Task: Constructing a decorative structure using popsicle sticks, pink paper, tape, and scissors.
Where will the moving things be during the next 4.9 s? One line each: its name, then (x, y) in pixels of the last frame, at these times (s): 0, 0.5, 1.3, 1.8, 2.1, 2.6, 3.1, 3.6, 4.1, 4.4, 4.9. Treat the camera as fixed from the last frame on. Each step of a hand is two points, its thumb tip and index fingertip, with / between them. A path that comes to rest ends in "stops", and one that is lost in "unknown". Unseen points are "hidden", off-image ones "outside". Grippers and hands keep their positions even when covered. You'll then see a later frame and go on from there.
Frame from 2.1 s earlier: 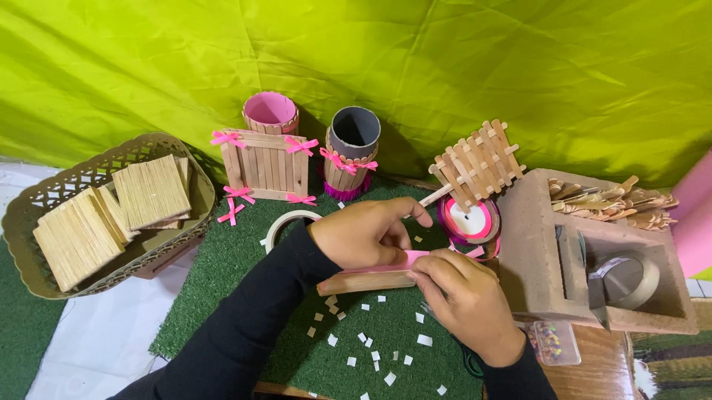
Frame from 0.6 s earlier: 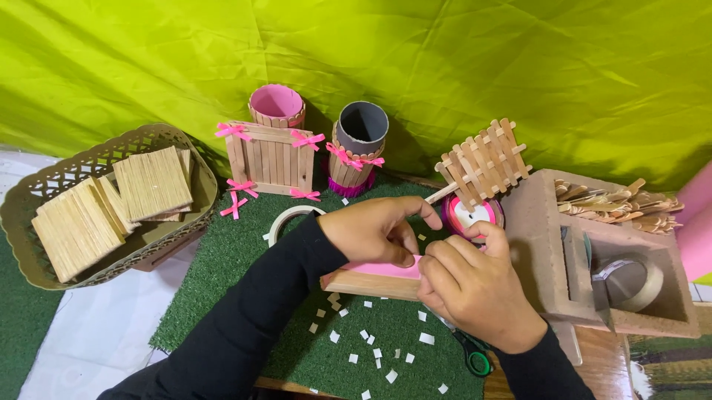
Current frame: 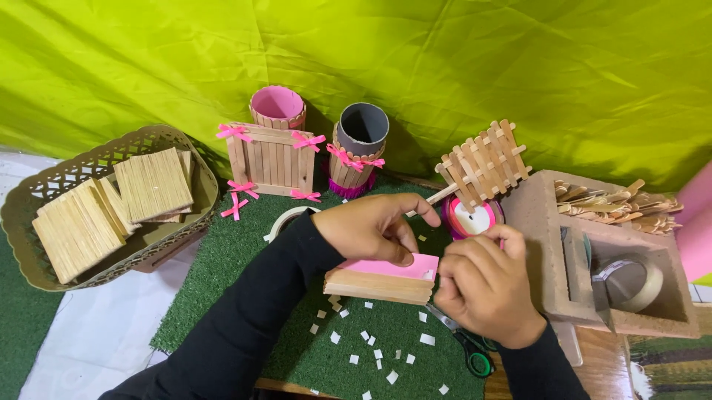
pink-lined popsicle stick tube: (380, 279) (379, 282) (379, 274) (400, 232) (396, 228) (374, 217) (402, 248) (400, 246) (402, 228) (399, 232) (403, 247)
left hand: (401, 264)/(432, 227) (400, 266)/(429, 231) (396, 266)/(418, 222) (377, 230)/(380, 172) (370, 220)/(366, 157) (347, 203)/(341, 141) (372, 242)/(373, 208) (370, 232)/(387, 199) (388, 216)/(370, 173) (391, 228)/(365, 176) (401, 243)/(390, 182)
right hand: (444, 269)/(444, 272) (436, 281)/(420, 269) (449, 307)/(447, 291) (432, 272)/(434, 256) (462, 267)/(438, 243) (433, 235)/(413, 249) (446, 245)/(420, 233) (440, 245)/(419, 215) (446, 244)/(422, 213) (441, 250)/(424, 204) (440, 241)/(443, 203)

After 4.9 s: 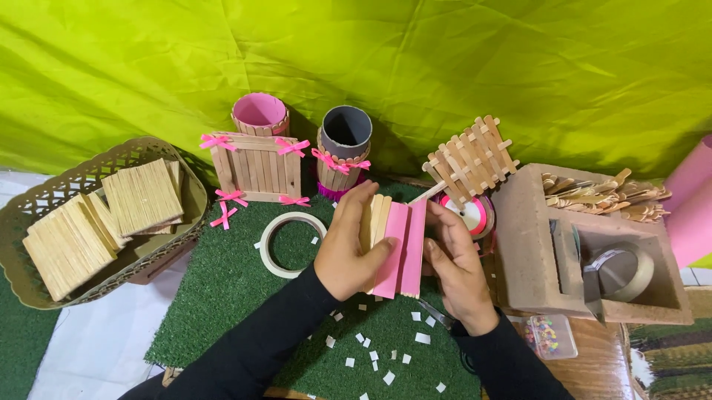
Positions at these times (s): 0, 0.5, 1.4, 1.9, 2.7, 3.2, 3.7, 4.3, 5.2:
pink-lined popsicle stick tube: (393, 247) (388, 236) (384, 233) (381, 233) (382, 231) (383, 231) (383, 232) (384, 229) (413, 250)
left hand: (390, 243)/(376, 183) (393, 236)/(371, 183) (388, 231)/(361, 180) (378, 232)/(362, 181) (380, 232)/(361, 182) (380, 233)/(363, 183) (379, 234)/(363, 184) (381, 237)/(367, 189) (420, 282)/(409, 191)
right hand: (429, 239)/(430, 201) (414, 248)/(423, 202) (401, 255)/(408, 211) (400, 255)/(406, 212) (394, 256)/(401, 214) (395, 255)/(401, 214) (394, 256)/(400, 215) (392, 258)/(397, 216) (426, 259)/(432, 258)

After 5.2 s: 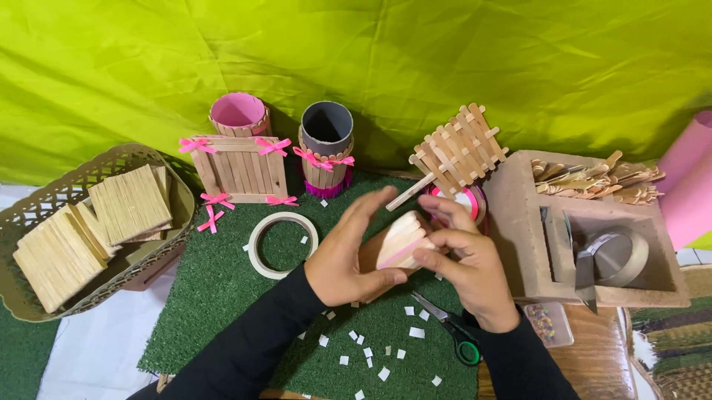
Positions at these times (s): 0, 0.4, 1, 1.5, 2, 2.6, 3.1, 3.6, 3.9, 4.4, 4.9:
pink-lined popsicle stick tube: (397, 247) (409, 229) (409, 215) (414, 223) (406, 227) (409, 224) (422, 227) (398, 250) (377, 243) (368, 234) (394, 215)
left hand: (405, 279)/(389, 188) (391, 243)/(347, 214) (390, 238)/(373, 228) (388, 240)/(374, 238) (392, 245)/(376, 250) (387, 240)/(373, 247) (396, 246)/(371, 228) (398, 269)/(384, 214) (397, 268)/(370, 202) (384, 254)/(366, 194) (394, 246)/(358, 171)
right hand: (410, 255)/(416, 254) (443, 227)/(445, 237) (451, 225)/(446, 237) (434, 235)/(433, 233) (427, 238)/(428, 229) (434, 238)/(433, 230) (440, 230)/(445, 238) (368, 281)/(397, 264) (433, 278)/(429, 190) (388, 272)/(411, 190) (377, 266)/(395, 198)

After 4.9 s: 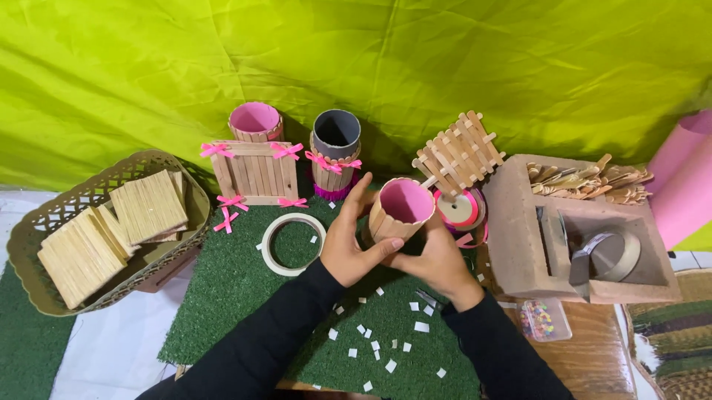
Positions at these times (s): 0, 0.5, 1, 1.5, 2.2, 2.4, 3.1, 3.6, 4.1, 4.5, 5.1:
pink-lined popsicle stick tube: (399, 213) (409, 183) (392, 158) (383, 154) (384, 163) (387, 167) stops
woven popsicle stick fan: (458, 154) (458, 154) (463, 159) (465, 169) (468, 166) (468, 170) (458, 164) (461, 171) stops
white tape roll: (294, 243) (294, 243) (294, 243) (294, 243) (294, 243) (294, 243) (294, 243) (294, 243) (303, 241) (307, 245) (310, 243)
left hand: (399, 243)/(365, 174) (314, 195)/(291, 167) (319, 190)/(298, 169) (327, 191)/(307, 169) (364, 222)/(388, 194) (367, 223)/(387, 193) (364, 215)/(371, 211) (321, 263)/(302, 248) (295, 282)/(303, 258) (358, 242)/(362, 230) (306, 218)/(307, 206)
right hand: (383, 265)/(400, 200) (380, 220)/(424, 168) (357, 183)/(414, 151) (355, 183)/(409, 157) (411, 195)/(408, 196) (411, 212)/(407, 210) (414, 210)/(407, 211) (458, 279)/(455, 272) (522, 298)/(515, 287) (631, 237)/(623, 218) (647, 199)/(639, 155)

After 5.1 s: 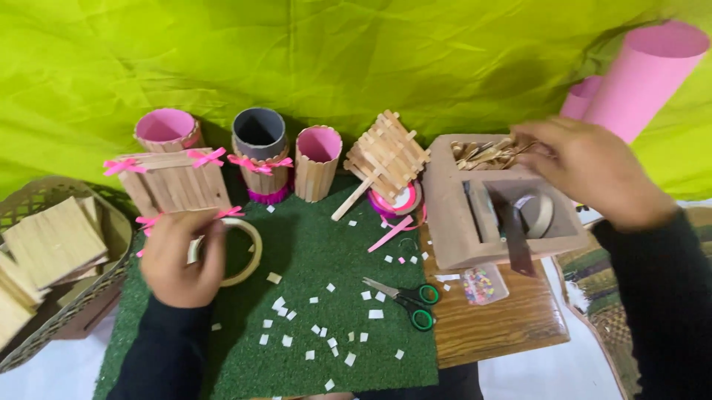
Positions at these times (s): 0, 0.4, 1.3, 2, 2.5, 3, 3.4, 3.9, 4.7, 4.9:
white tape roll: (226, 252) (224, 254) (225, 256) (215, 263) stops
bundle of popsicle sticks: hidden (479, 160) (495, 148) (527, 138) (536, 133) (535, 135) (379, 286) (306, 279) (320, 297) (328, 305)
left hand: (216, 227)/(213, 215) (212, 228)/(207, 219) (214, 227)/(211, 217) (373, 346)/(335, 281) (356, 399)/(350, 311) (349, 396)/(345, 309) outside/(328, 335) outside/(328, 338) (316, 320)/(305, 268) (316, 318)/(312, 300)
right hand: (523, 166)/(512, 129) (478, 171)/(468, 159) (527, 134)/(515, 125) (571, 135)/(562, 122) (581, 125)/(578, 111) (585, 125)/(572, 116) (451, 295)/(451, 269) (342, 283)/(341, 263) (351, 283)/(353, 260) (340, 278)/(339, 259)

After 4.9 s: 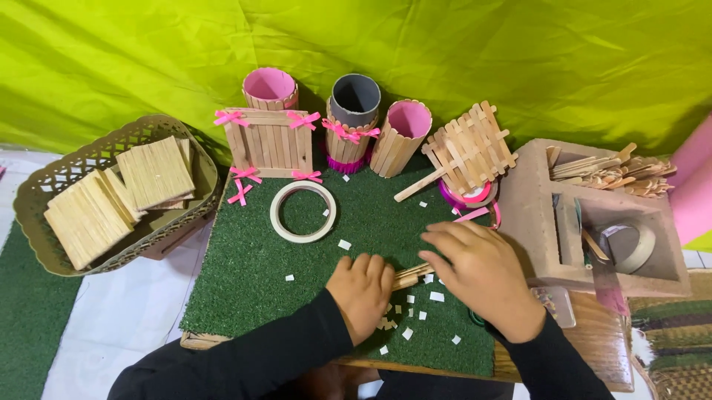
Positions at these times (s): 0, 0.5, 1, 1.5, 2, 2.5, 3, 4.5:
white tape roll: (303, 211) (301, 203) (252, 237) stops
bundle of popsicle sticks: (400, 278) (388, 260) (376, 243) (364, 226) (347, 213) (326, 205) stops
single popsicle stick: hidden hidden hidden hidden (408, 215) (374, 254) (371, 258) (385, 274)
left hand: (385, 287)/(384, 269) (391, 297)/(395, 279) (376, 243)/(371, 230) (357, 239)/(356, 209) (334, 215)/(336, 206) (358, 234)/(348, 229) (354, 268)/(345, 250) (340, 252)/(343, 248)
right hand: (426, 254)/(427, 235) (304, 224)/(299, 233) (301, 258)/(311, 232) (396, 228)/(396, 221) (440, 224)/(441, 223) (406, 261)/(407, 259) (414, 251)/(411, 247) (415, 279)/(416, 278)

